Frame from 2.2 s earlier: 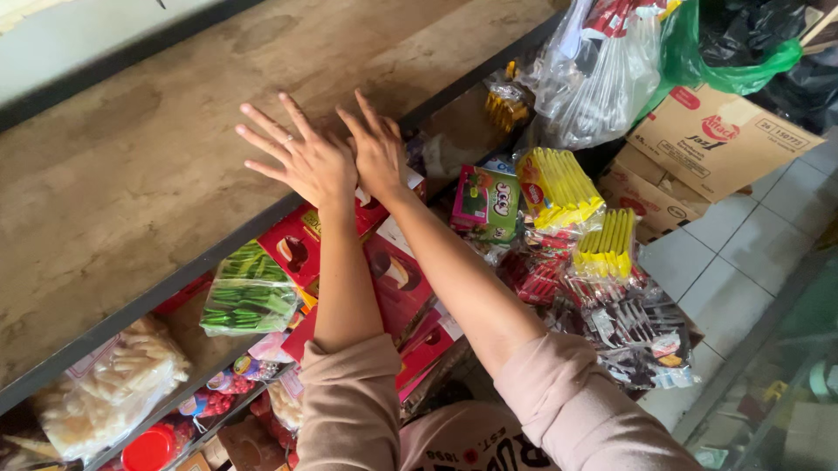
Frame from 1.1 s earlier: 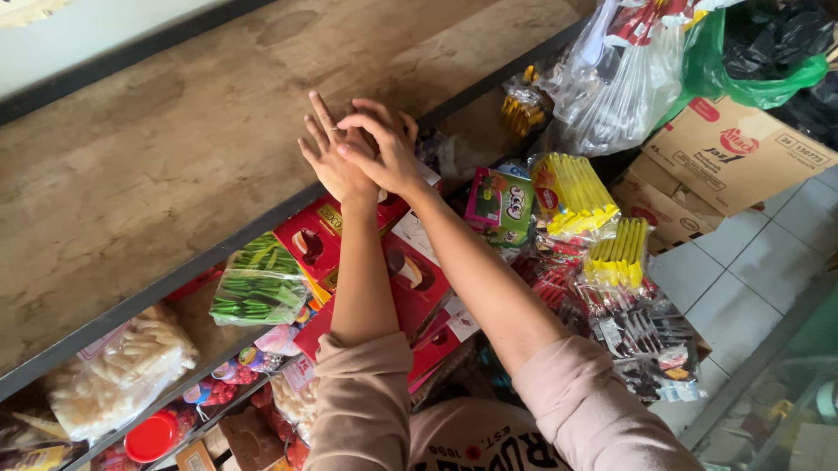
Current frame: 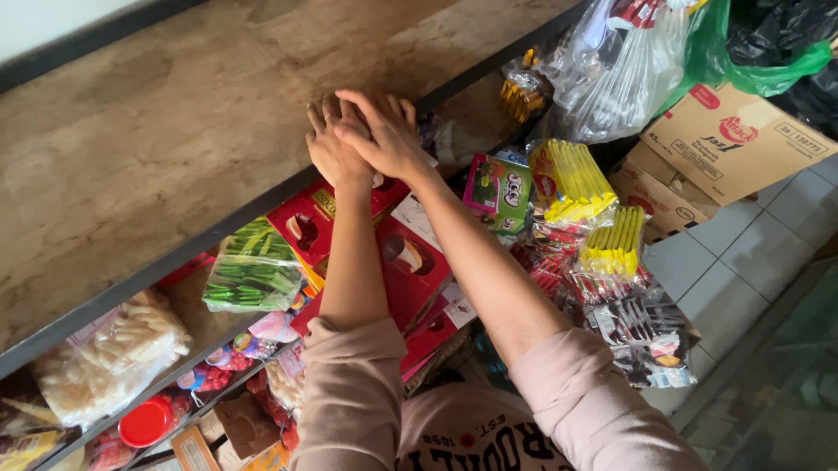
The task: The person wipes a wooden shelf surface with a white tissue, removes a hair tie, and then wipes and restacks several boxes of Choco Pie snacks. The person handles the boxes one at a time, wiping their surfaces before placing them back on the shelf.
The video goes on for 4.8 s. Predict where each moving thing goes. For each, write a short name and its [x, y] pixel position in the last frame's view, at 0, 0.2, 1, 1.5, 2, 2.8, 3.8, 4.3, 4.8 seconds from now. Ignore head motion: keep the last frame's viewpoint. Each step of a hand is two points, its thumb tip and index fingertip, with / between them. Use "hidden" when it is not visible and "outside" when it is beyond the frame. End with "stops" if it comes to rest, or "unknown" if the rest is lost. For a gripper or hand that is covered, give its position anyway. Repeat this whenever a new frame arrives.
red Choco Pie box: [393, 275] [393, 275] [393, 275] [393, 275] [393, 275] [384, 275] [388, 269] [375, 288] [287, 348]
left hand: [358, 119]/[340, 95] [356, 121]/[340, 97] [362, 144]/[334, 104] [376, 147]/[343, 97] [373, 159]/[361, 103] [399, 347]/[336, 253] [405, 344]/[339, 245] [399, 354]/[341, 256] [310, 430]/[230, 343]
right hand: [340, 132]/[343, 93] [339, 130]/[342, 95] [331, 135]/[335, 99] [345, 130]/[346, 95] [355, 146]/[365, 104] [422, 226]/[447, 200] [402, 247]/[425, 192] [389, 255]/[412, 206] [258, 356]/[259, 298]

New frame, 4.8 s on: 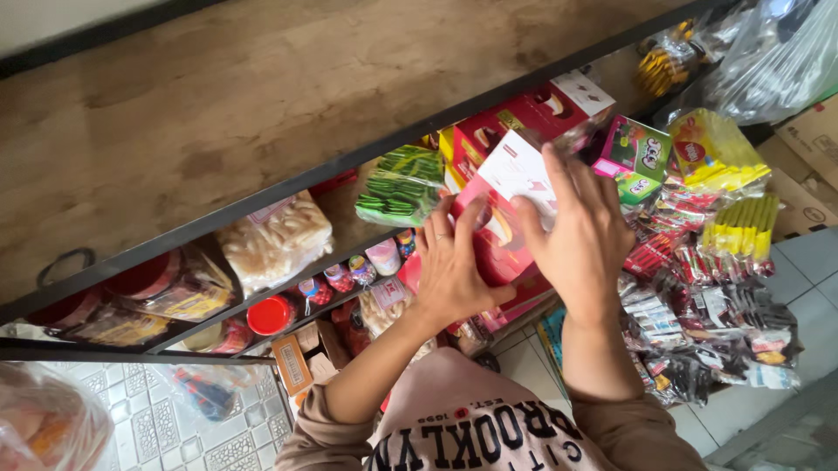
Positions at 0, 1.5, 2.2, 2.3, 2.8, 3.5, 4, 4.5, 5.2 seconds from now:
red Choco Pie box: [492, 225] [253, 58] [441, 81] [474, 85] [557, 106] [534, 109] [535, 109] [550, 107] [550, 111]
left hand: [509, 291]/[479, 195] [319, 119]/[285, 112] [456, 165]/[455, 163] [491, 163]/[495, 159] [582, 151]/[609, 129] [566, 159]/[591, 137] [547, 155]/[596, 114] [526, 157]/[465, 90] [508, 196]/[446, 106]
right hand: [522, 199]/[550, 145] [279, 151]/[239, 133] [537, 137]/[591, 111] [587, 129]/[634, 105] [647, 122]/[678, 105] [613, 130]/[633, 108] [606, 132]/[645, 104] [605, 132]/[633, 132] [576, 157]/[601, 130]

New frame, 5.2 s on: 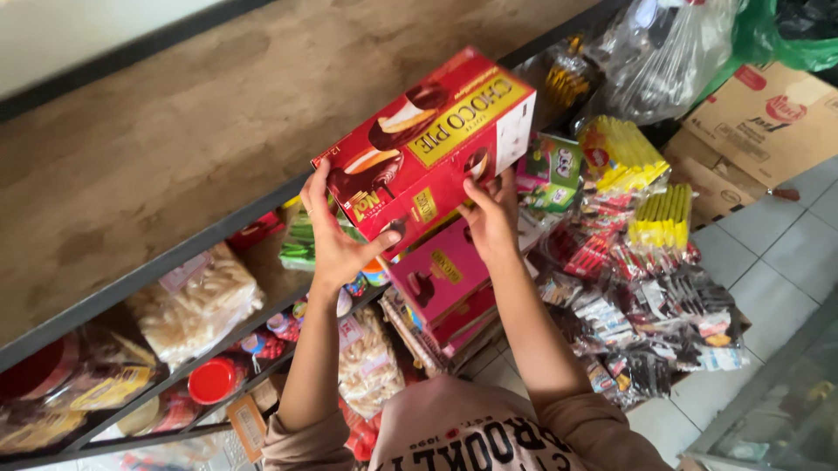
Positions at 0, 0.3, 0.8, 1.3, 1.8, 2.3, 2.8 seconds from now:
red Choco Pie box: [426, 150] [400, 168] [342, 223] [303, 279] [421, 299] [447, 249] [455, 238]
left hand: [402, 236]/[323, 161] [357, 281]/[289, 211] [299, 346]/[235, 285] [256, 403]/[193, 342] [340, 401]/[307, 327] [392, 286]/[374, 276] [477, 329]/[438, 320]
right hand: [469, 186]/[490, 157] [424, 211]/[476, 160] [336, 283]/[407, 210] [279, 350]/[352, 277] [397, 358]/[491, 329] [455, 310]/[487, 265] [526, 314]/[550, 277]

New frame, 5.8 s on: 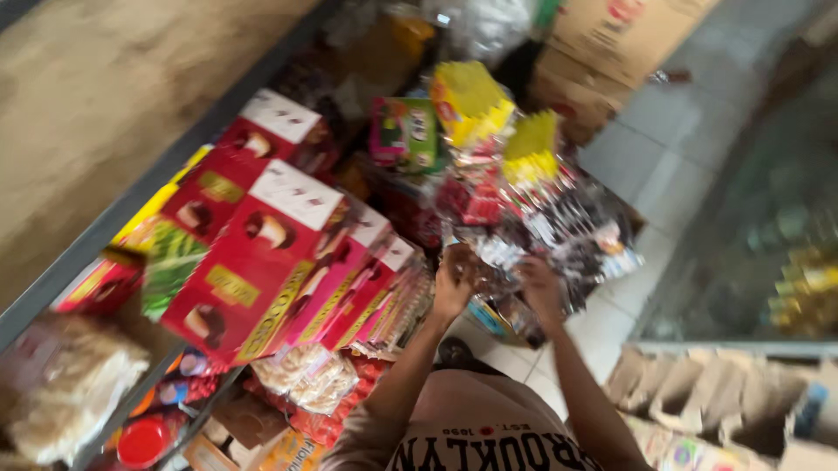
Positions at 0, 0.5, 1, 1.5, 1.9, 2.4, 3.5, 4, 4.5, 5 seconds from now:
white tissue: hidden hidden [637, 144] [637, 144] [637, 144] [637, 144] [615, 149] [638, 125] [672, 97] [661, 99]
left hand: [474, 262]/[467, 247] [537, 253]/[528, 245] [616, 225]/[612, 214] [636, 165]/[633, 154] [621, 174]/[616, 162] [569, 203]/[559, 195] [586, 186]/[581, 183] [580, 196]/[572, 174] [582, 199]/[579, 191] [593, 185]/[592, 176]
right hand: [531, 257]/[521, 248] [555, 257]/[563, 251] [608, 235]/[618, 231] [634, 175]/[633, 176] [627, 178]/[626, 173] [576, 224]/[575, 217] [553, 216]/[560, 209] [570, 208]/[571, 208] [563, 221]/[565, 213] [566, 217]/[567, 209]

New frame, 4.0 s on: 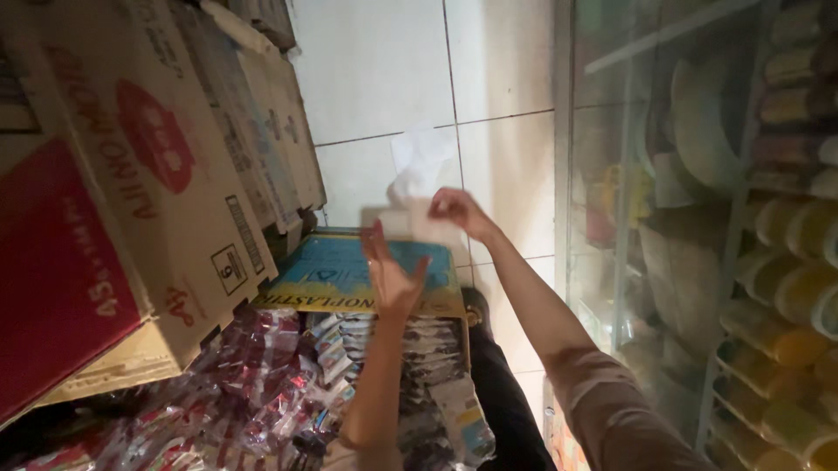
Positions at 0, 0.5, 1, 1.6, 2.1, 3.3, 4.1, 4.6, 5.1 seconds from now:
white tissue: [422, 216] [452, 237] [424, 169] [388, 344] hidden outside outside outside outside
white tissue: [423, 154] [423, 154] [441, 67] [417, 336] hidden hidden outside outside outside
left hand: [425, 256]/[384, 225] [430, 278]/[417, 260] [430, 274]/[416, 250] [414, 282]/[401, 268] [321, 356]/[309, 343] outside outside outside outside
right hand: [431, 217]/[433, 211] [439, 199]/[436, 173] [442, 172]/[437, 150] [424, 200]/[429, 190] [394, 297]/[405, 283] outside outside outside outside

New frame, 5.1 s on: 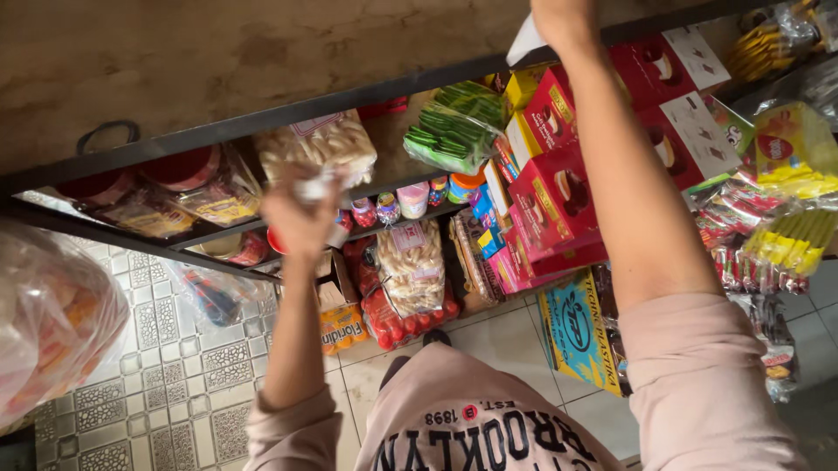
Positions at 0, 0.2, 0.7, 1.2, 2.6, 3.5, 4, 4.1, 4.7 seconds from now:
white tissue: [318, 192] [382, 211] [414, 177] [405, 157] outside outside outside outside [507, 395]
white tissue: [526, 39] [528, 11] [454, 19] [456, 81] hidden hidden hidden hidden [585, 452]
clear bag of green snack sticks: [456, 127] [456, 127] [454, 132] [425, 123] outside outside outside outside hidden
left hand: [335, 176]/[321, 175] [434, 176]/[425, 153] [470, 173]/[480, 146] [450, 158]/[452, 145] outside outside outside outside [549, 397]/[551, 367]
right hand: outside [505, 31]/[506, 15] [441, 67]/[426, 48] [479, 81]/[483, 43] outside outside outside outside [579, 444]/[605, 424]

